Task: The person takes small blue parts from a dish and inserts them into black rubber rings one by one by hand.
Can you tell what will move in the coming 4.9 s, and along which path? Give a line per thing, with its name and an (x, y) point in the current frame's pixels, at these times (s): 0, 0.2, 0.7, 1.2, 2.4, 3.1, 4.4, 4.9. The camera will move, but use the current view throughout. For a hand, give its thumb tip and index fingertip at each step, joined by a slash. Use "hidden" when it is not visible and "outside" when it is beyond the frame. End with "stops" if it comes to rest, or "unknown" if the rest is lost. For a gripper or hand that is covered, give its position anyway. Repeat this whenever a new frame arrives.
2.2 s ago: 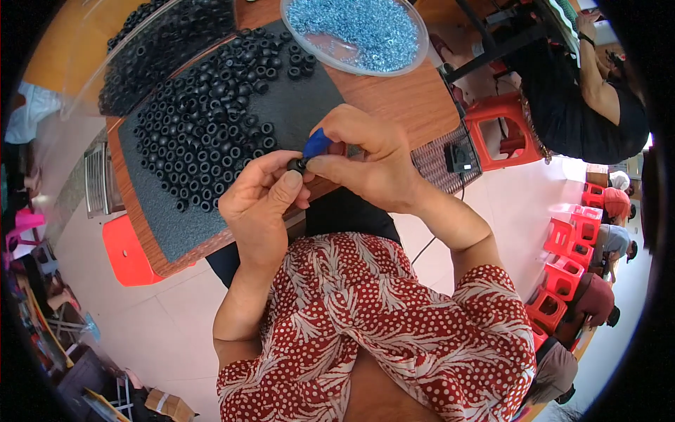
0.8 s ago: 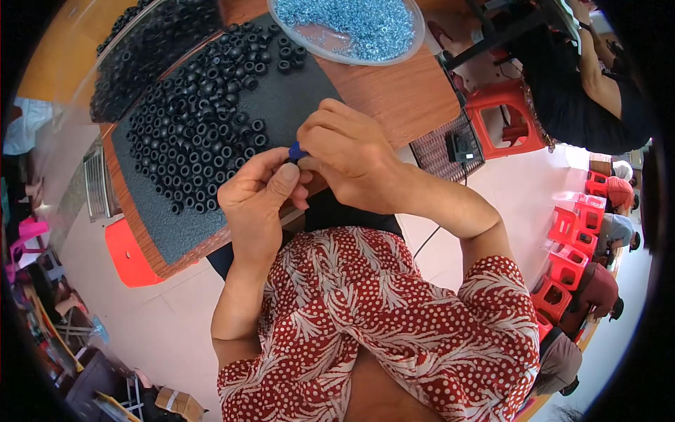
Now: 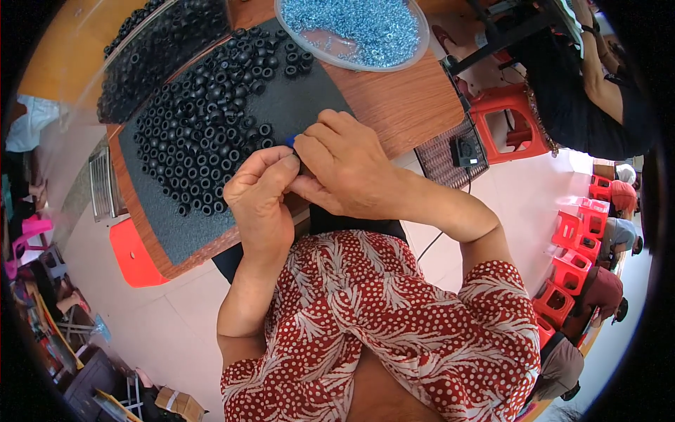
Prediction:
black rubber ring: (304, 170) (304, 171) (306, 174) (302, 148) hidden hidden hidden hidden
left hand: (285, 157)/(293, 151) (289, 158)/(296, 155) (292, 168)/(316, 177) (291, 150)/(311, 151) (299, 158)/(319, 165) (249, 170)/(261, 160) (288, 102)/(291, 101) (275, 155)/(282, 139)
right hand: (295, 180)/(308, 157) (299, 177)/(315, 161) (310, 182)/(330, 170) (310, 163)/(327, 155) (321, 188)/(333, 164) outside (339, 39)/(339, 33) (339, 47)/(342, 42)

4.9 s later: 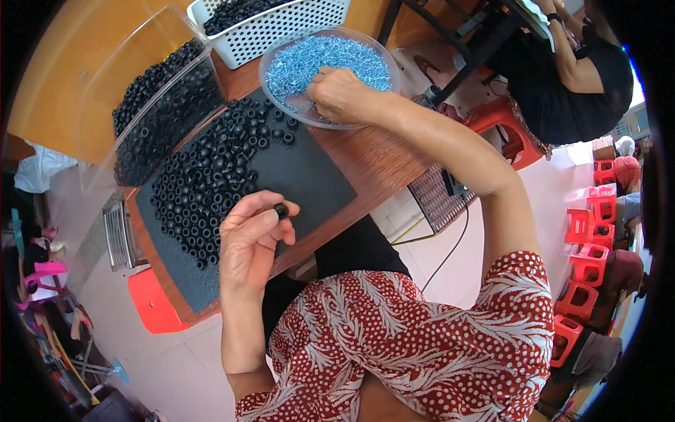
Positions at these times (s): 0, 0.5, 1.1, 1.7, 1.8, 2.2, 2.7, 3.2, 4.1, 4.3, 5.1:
black rubber ring: (281, 211) (282, 215) (283, 212) (284, 216) (286, 217) (289, 227) (292, 227) (293, 226) (286, 224) stops
black rubber ring: hidden hidden hidden hidden hidden hidden hidden hidden hidden (290, 187) (292, 220)
left hand: (273, 211)/(277, 196) (279, 215)/(279, 201) (280, 213)/(281, 199) (287, 221)/(280, 202) (288, 222)/(282, 202) (286, 229)/(286, 214) stops
right hand: (322, 104)/(323, 98) (325, 106)/(326, 99) (304, 158)/(305, 145) (295, 218)/(298, 206) (295, 218)/(301, 206) (285, 215)/(303, 213) (276, 170)/(274, 163) (271, 150)/(261, 146) (287, 172)/(290, 160) (297, 189)/(303, 176) (303, 219)/(295, 208)

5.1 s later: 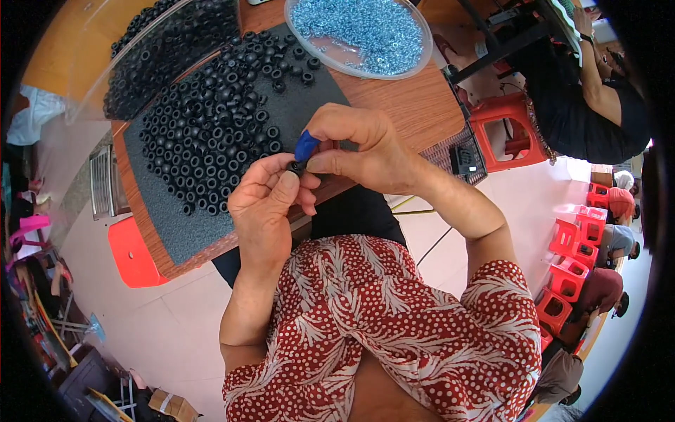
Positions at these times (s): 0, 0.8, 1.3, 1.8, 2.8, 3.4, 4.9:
black rubber ring: (294, 168) (301, 172) (300, 173) (305, 174) (303, 173) hidden (308, 174)
left hand: (292, 171)/(296, 157) (297, 174)/(302, 162) (297, 175)/(303, 163) (303, 178)/(304, 164) (300, 172)/(307, 163) (302, 169)/(312, 168) (292, 169)/(314, 169)
right hand: (315, 166)/(308, 152) (319, 166)/(316, 153) (321, 165)/(318, 148) (325, 170)/(322, 152) (319, 168)/(319, 155) (317, 174)/(318, 155) (313, 183)/(328, 170)

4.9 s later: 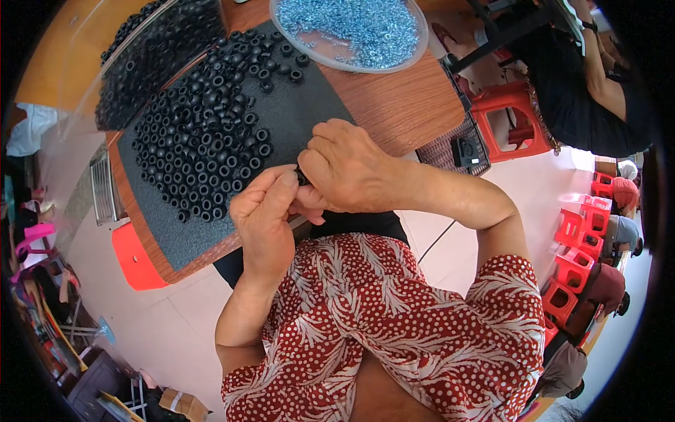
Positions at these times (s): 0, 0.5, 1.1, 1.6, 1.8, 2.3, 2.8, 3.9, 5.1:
left hand: (284, 174)/(307, 172) (289, 166)/(306, 170) (286, 166)/(299, 169) (289, 170)/(310, 175) (292, 180)/(315, 180) (295, 173)/(316, 177) (296, 156)/(308, 158) (286, 172)/(311, 180) (308, 169)/(311, 160)
right hand: (308, 185)/(322, 172) (306, 186)/(313, 165) (304, 187)/(313, 167) (310, 187)/(329, 167) (312, 189)/(333, 171) (314, 185)/(334, 172) (307, 173)/(322, 158) (309, 190)/(334, 176) outside

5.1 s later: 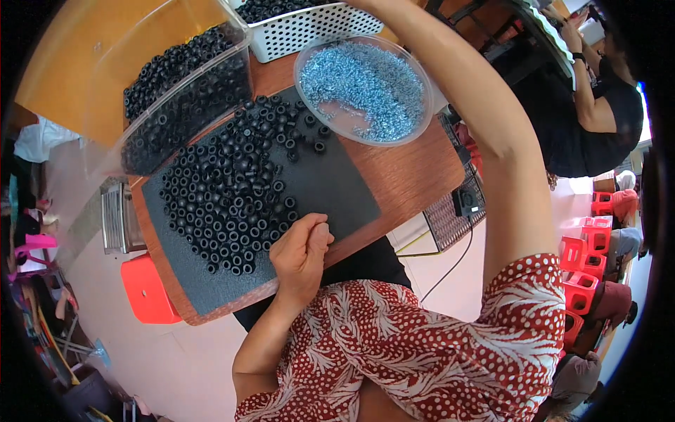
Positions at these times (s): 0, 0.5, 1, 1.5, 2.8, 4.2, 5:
left hand: (321, 225)/(323, 217) (318, 222)/(320, 214) (292, 216)/(291, 206) (291, 223)/(289, 209) (303, 221)/(313, 216) (296, 216)/(308, 209) (301, 221)/(304, 205)
right hand: outside (298, 171)/(294, 164) (314, 216)/(308, 202) (310, 218)/(307, 206) (356, 111)/(352, 107) (335, 180)/(342, 164) (316, 218)/(331, 209)

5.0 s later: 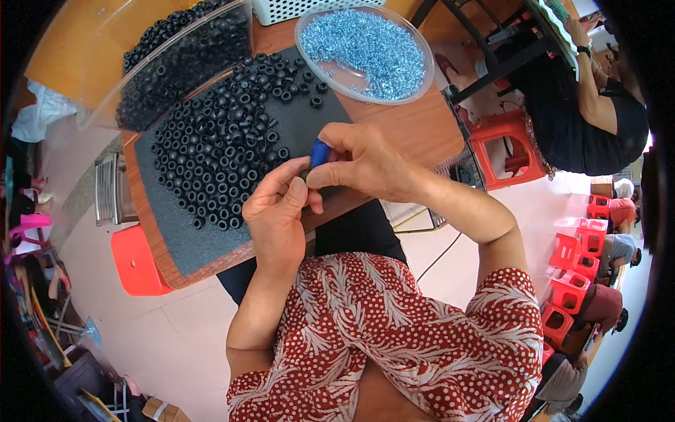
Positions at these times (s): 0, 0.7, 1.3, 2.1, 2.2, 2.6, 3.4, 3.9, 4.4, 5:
black rubber ring: (304, 176) (297, 183) (290, 176) (290, 170) (294, 172) (299, 176) (300, 179) stops
left hand: (301, 179)/(305, 164) (290, 183)/(298, 171) (283, 178)/(293, 168) (287, 172)/(289, 159) (287, 176)/(293, 162) (294, 182)/(300, 165) (302, 183)/(301, 166) (305, 185)/(304, 168) stops
right hand: (317, 177)/(335, 169) (282, 125)/(285, 115) (318, 160)/(328, 144) (315, 184)/(316, 166) (318, 181)/(319, 165) (322, 182)/(325, 164) unknown

